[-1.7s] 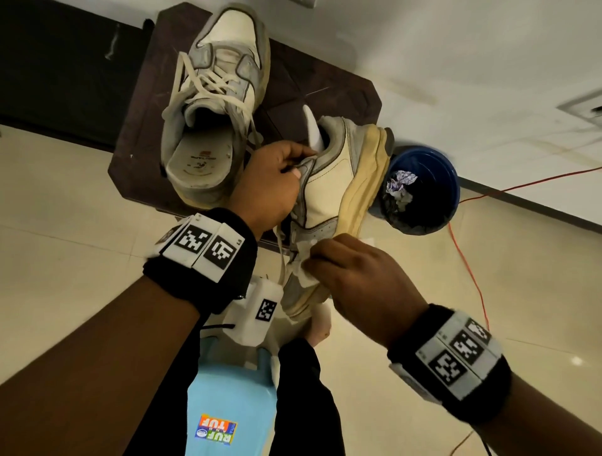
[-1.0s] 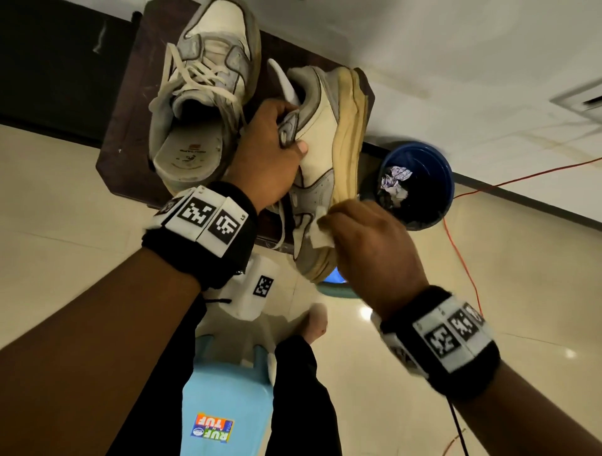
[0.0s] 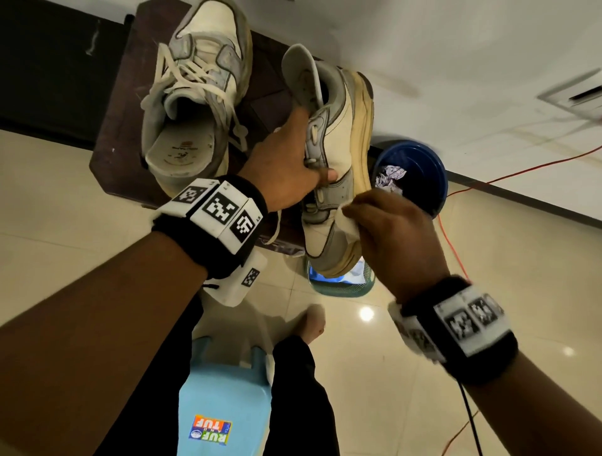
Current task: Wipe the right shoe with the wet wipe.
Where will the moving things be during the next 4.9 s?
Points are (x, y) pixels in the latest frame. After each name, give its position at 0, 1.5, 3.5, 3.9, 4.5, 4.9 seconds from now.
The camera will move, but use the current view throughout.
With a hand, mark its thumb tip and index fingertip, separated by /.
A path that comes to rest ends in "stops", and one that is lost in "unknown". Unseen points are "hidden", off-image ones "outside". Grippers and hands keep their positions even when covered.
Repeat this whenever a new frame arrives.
grey and cream right sneaker: (335, 169) (335, 168) hidden hidden (347, 180) (360, 177)
white wet wipe: (346, 219) (361, 211) (468, 256) (509, 181) (487, 143) (498, 127)
left hand: (339, 171)/(320, 124) (324, 159)/(314, 134) unknown
right hand: (357, 223)/(346, 212) (369, 208)/(361, 203) (501, 290)/(469, 257) (554, 192)/(525, 166) (526, 157)/(512, 134) (541, 139)/(521, 112)

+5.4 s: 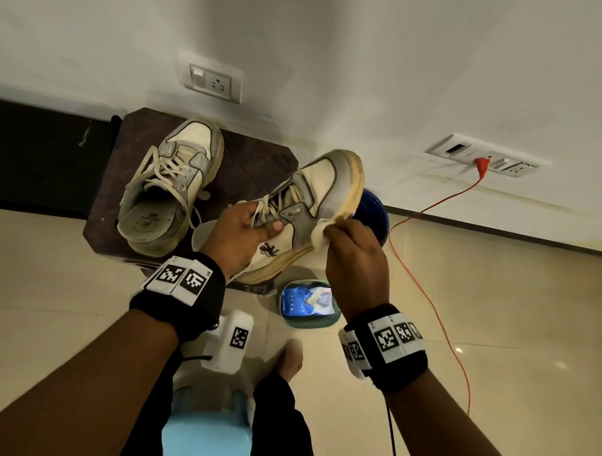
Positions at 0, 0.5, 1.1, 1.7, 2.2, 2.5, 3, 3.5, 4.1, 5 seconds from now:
grey and cream right sneaker: (290, 218) (283, 234) (261, 244) (253, 248) (256, 249) (256, 246) (259, 248) (259, 248) (254, 248) (259, 235)
white wet wipe: (322, 231) (318, 233) (292, 257) (282, 240) (292, 226) (292, 262) (313, 247) (315, 242) (305, 249) (274, 240)
left hand: (280, 224)/(280, 220) (279, 232)/(281, 229) (269, 253)/(260, 246) (259, 258)/(255, 249) (260, 260)/(256, 250) (260, 261)/(256, 252) (260, 259)/(256, 249) (264, 258)/(257, 249) (267, 263)/(269, 245) (262, 261)/(278, 246)
right hand: (330, 238)/(328, 229) (324, 244)/(323, 236) (295, 269)/(290, 260) (293, 243)/(288, 241) (305, 229)/(301, 226) (310, 266)/(302, 261) (326, 253)/(315, 247) (326, 253)/(321, 248) (305, 256)/(305, 244) (279, 252)/(274, 249)

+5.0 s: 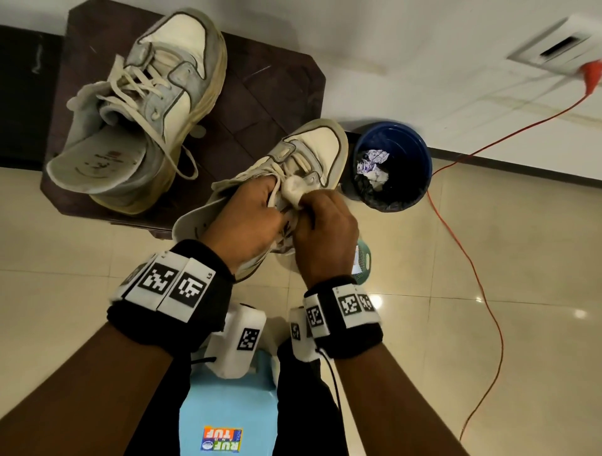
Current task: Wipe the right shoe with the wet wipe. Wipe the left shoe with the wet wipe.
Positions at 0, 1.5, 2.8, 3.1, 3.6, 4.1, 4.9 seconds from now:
grey and cream right sneaker: (275, 183) (258, 143) stops
grey and cream left sneaker: (146, 111) (146, 111) (101, 171) (126, 196) (104, 189) (103, 185) (119, 157)
white wet wipe: (296, 190) (189, 199) (152, 150) (159, 111) (73, 162) (45, 205) (64, 127)
left hand: (281, 221)/(303, 198) (84, 212)/(112, 208) outside/(12, 164) (13, 206)/(31, 190) outside/(0, 176) outside/(12, 182) (12, 204)/(34, 172)
right hand: (304, 208)/(296, 203) (205, 196)/(203, 173) (170, 148)/(165, 125) (172, 102)/(164, 87) (93, 180)/(81, 171) (66, 212)/(51, 208) (76, 129)/(78, 126)

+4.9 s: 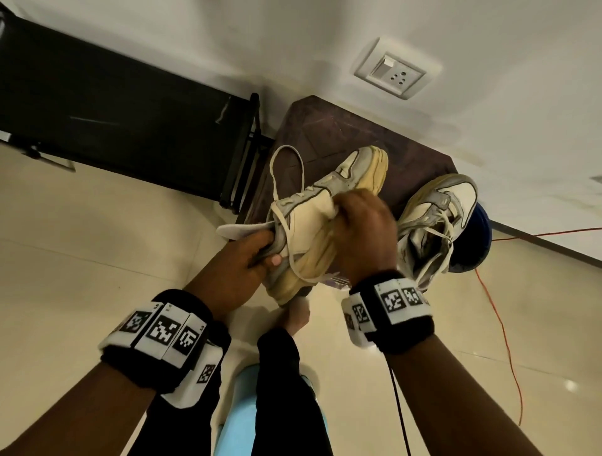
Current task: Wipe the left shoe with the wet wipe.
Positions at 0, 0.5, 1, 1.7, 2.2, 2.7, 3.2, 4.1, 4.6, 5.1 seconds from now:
grey and cream left sneaker: (318, 218) (317, 213) (319, 203) (318, 210) (329, 177) (336, 176) (339, 172) (338, 175) (348, 172) (351, 165)
white wet wipe: (326, 207) (306, 207) (281, 219) (327, 219) (307, 238) (311, 229) (307, 243) (344, 204) (360, 199) (366, 205)
left hand: (280, 255)/(290, 232) (285, 248)/(298, 228) (285, 243)/(292, 219) (284, 255)/(293, 217) (306, 232)/(314, 196) (315, 241)/(325, 199) (319, 234)/(330, 212) (316, 230)/(331, 189) (325, 208)/(342, 163) (333, 189)/(354, 152)
right hand: (341, 212)/(333, 206) (316, 215)/(313, 211) (306, 237)/(298, 228) (344, 235)/(336, 228) (326, 245)/(315, 243) (328, 237)/(323, 227) (324, 245)/(314, 236) (367, 201)/(350, 194) (382, 199)/(366, 194) (388, 215)/(379, 201)

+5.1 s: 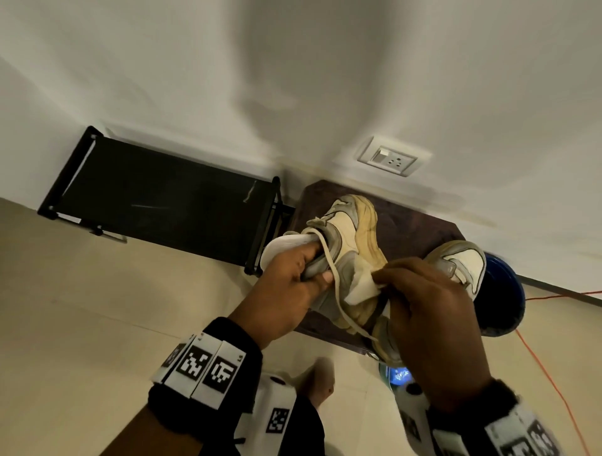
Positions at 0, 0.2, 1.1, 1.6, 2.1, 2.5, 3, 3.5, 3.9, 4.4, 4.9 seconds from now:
grey and cream left sneaker: (343, 256) (349, 257) (376, 295) (385, 300) (410, 285) (411, 299) (416, 294) (394, 295) (376, 300) (370, 293) (363, 290)
white wet wipe: (362, 285) (361, 299) (403, 296) (419, 293) (457, 285) (450, 281) (441, 253) (436, 247) (410, 276) (376, 311) (380, 274)
left hand: (333, 272)/(347, 243) (344, 274)/(358, 246) (381, 259)/(388, 238) (394, 249)/(395, 240) (415, 273)/(414, 223) (430, 304)/(445, 255) (431, 284)/(446, 243) (405, 244)/(402, 212) (381, 244)/(380, 216) (374, 267)/(365, 206) (377, 256)/(369, 205)
right hand: (382, 294)/(373, 282) (382, 315)/(372, 298) (412, 326)/(408, 310) (433, 327)/(421, 310) (470, 313)/(457, 297) (469, 294)/(448, 277) (455, 258)/(440, 249) (460, 257)/(443, 247) (433, 294)/(417, 279) (387, 334)/(385, 309) (398, 296)/(397, 277)

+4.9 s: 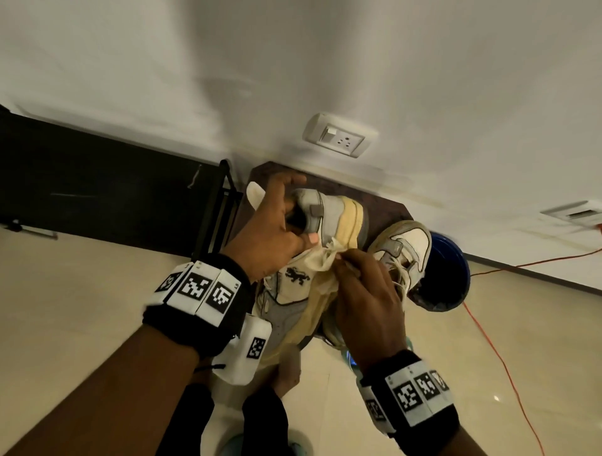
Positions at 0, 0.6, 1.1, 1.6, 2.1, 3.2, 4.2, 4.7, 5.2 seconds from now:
grey and cream left sneaker: (303, 275) (297, 271) (296, 272) (295, 278) (292, 279) (274, 282) (264, 276) (264, 274) (277, 275)
white wet wipe: (323, 257) (328, 222) (337, 214) (320, 208) (316, 206) (268, 240) (275, 287) (257, 333) (269, 341)
left hand: (317, 238)/(307, 182) (308, 231)/(297, 201) (303, 229)/(295, 201) (299, 251)/(299, 205) (297, 247)/(304, 217) (259, 251)/(278, 225) (260, 265)/(250, 226) (257, 253)/(247, 229) (283, 255)/(275, 229)
right hand: (340, 278)/(340, 259) (341, 252)/(339, 235) (358, 228)/(351, 217) (333, 228)/(328, 215) (332, 217)/(326, 209) (287, 248)/(278, 242) (286, 284)/(277, 278) (281, 332)/(271, 329) (298, 346)/(285, 337)

